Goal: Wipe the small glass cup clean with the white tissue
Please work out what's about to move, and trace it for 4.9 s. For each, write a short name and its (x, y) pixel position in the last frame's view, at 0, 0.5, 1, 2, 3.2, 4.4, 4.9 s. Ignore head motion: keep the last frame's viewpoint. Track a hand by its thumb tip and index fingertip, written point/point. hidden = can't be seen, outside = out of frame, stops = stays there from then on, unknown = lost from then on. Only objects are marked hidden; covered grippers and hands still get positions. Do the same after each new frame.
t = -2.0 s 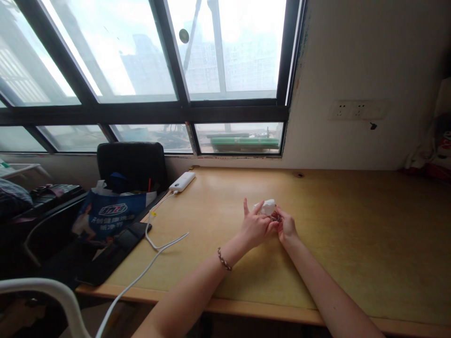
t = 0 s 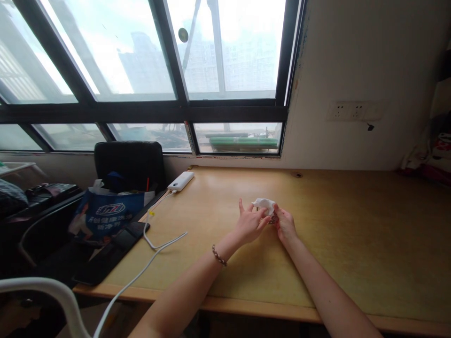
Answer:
small faceted glass cup: (271, 213) (272, 213) (274, 209) (266, 206) (263, 204) (329, 196) (329, 196)
white tissue: (264, 206) (269, 208) (264, 211) (254, 223) (250, 221) (257, 220) (257, 218)
left hand: (270, 218)/(270, 214) (272, 224)/(265, 217) (254, 215)/(261, 210) (259, 205)/(263, 208) (259, 209)/(257, 213) (258, 205)/(262, 210) (256, 204)/(261, 210)
right hand: (276, 205)/(272, 210) (277, 205)/(272, 208) (283, 201)/(279, 205) (275, 205)/(270, 205) (263, 217)/(259, 212) (328, 201)/(329, 198) (331, 203)/(330, 199)

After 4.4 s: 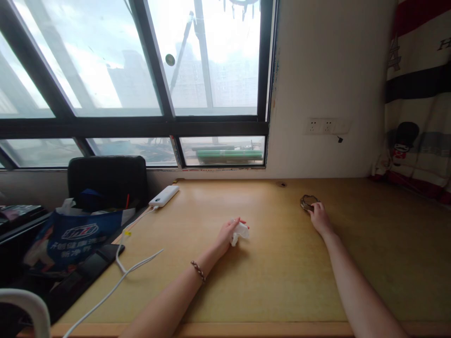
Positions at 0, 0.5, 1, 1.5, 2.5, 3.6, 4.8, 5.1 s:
white tissue: (240, 233) (241, 231) (239, 231) (248, 232) (253, 234) (250, 224) (257, 233) (260, 234)
left hand: (240, 217)/(245, 222) (238, 217)/(245, 222) (235, 216)/(242, 223) (236, 217)/(250, 219) (241, 222)/(248, 227) (243, 223)/(244, 222) (242, 234)/(246, 233) (244, 238)/(251, 238)
right hand: (309, 209)/(310, 206) (312, 211)/(311, 207) (314, 210)/(312, 203) (246, 235)/(254, 219) (262, 223)/(260, 225) (258, 234)/(258, 235) (271, 222)/(268, 225) (268, 222)/(270, 218)

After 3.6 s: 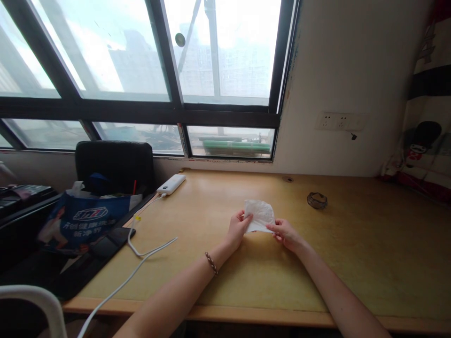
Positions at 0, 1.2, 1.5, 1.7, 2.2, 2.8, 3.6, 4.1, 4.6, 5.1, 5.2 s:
white tissue: (259, 216) (266, 226) (268, 227) (273, 225) (271, 242) (276, 236) (270, 234) (265, 225) (265, 225) (265, 216) (266, 217)
left hand: (253, 215)/(253, 214) (251, 225)/(256, 225) (253, 229)/(260, 230) (254, 230)/(262, 231) (260, 223)/(274, 240) (264, 233)/(268, 257) (267, 240)/(271, 240) (265, 232)/(269, 230) (263, 230)/(267, 230) (254, 216)/(255, 220) (251, 215)/(253, 220)
right hand: (268, 226)/(267, 227) (280, 215)/(277, 218) (277, 216)/(278, 212) (281, 213)/(282, 211) (271, 222)/(270, 220) (278, 216)/(278, 214) (280, 213)/(277, 209) (268, 228)/(258, 224) (277, 216)/(269, 209) (281, 213)/(276, 206) (280, 213)/(277, 208)

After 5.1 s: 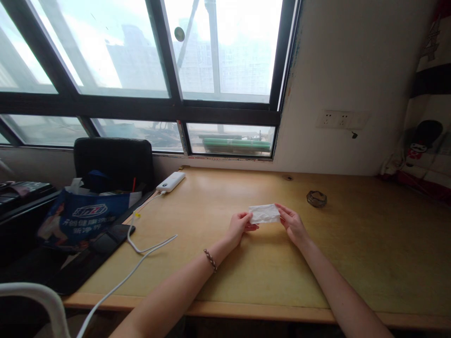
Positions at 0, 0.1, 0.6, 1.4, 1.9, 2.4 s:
white tissue: (264, 214) (266, 215) (270, 217) (319, 219) (321, 224) (321, 227)
left hand: (253, 214)/(255, 218) (251, 212)/(252, 218) (264, 234)/(268, 226) (264, 234)/(262, 233) stops
right hand: (280, 210)/(276, 204) (279, 211)/(277, 206) (267, 225)/(262, 221) (317, 223)/(315, 222) (323, 226)/(322, 226) (326, 224)/(323, 224)

